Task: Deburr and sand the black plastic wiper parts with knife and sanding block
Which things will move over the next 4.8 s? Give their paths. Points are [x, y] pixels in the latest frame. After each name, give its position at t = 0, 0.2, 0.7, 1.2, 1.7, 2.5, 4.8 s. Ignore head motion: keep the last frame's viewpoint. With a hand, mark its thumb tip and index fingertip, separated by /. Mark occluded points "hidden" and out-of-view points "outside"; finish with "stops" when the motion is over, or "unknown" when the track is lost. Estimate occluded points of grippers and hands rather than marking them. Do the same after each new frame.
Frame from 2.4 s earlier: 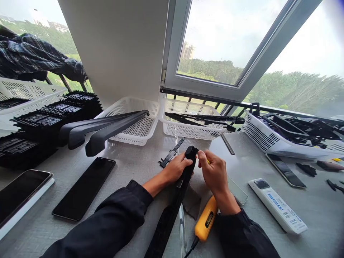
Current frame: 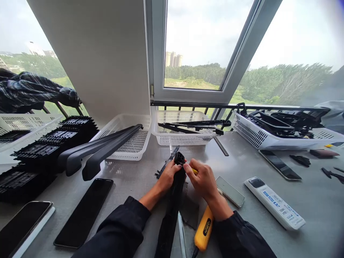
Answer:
long black plastic wiper part: [173, 204] [174, 202] [174, 201] [166, 193] [155, 248] [182, 253] hidden
yellow utility knife: [195, 171] [197, 168] [196, 166] [191, 173] [207, 185] stops
gray rectangular sanding block: [230, 191] [230, 191] [230, 191] [230, 191] [230, 191] [220, 200] [171, 207]
left hand: [183, 165]/[186, 162] [182, 162]/[184, 159] [179, 162]/[180, 160] [167, 170]/[168, 166] [152, 206]/[156, 207] [183, 218]/[174, 194] unknown
right hand: [185, 164]/[191, 174] [183, 164]/[188, 172] [180, 167]/[183, 169] [178, 174]/[178, 169] [211, 173]/[208, 169] [222, 207]/[226, 195] [189, 197]/[181, 194]

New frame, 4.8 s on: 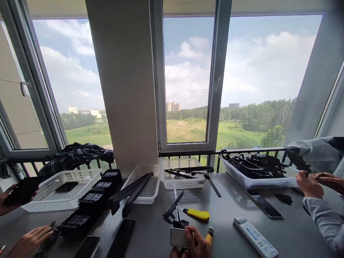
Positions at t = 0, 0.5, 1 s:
gray rectangular sanding block: [180, 238] [184, 238] [187, 239]
right hand: [190, 227]/[187, 229] [195, 229]/[192, 231] [194, 222]/[192, 221]

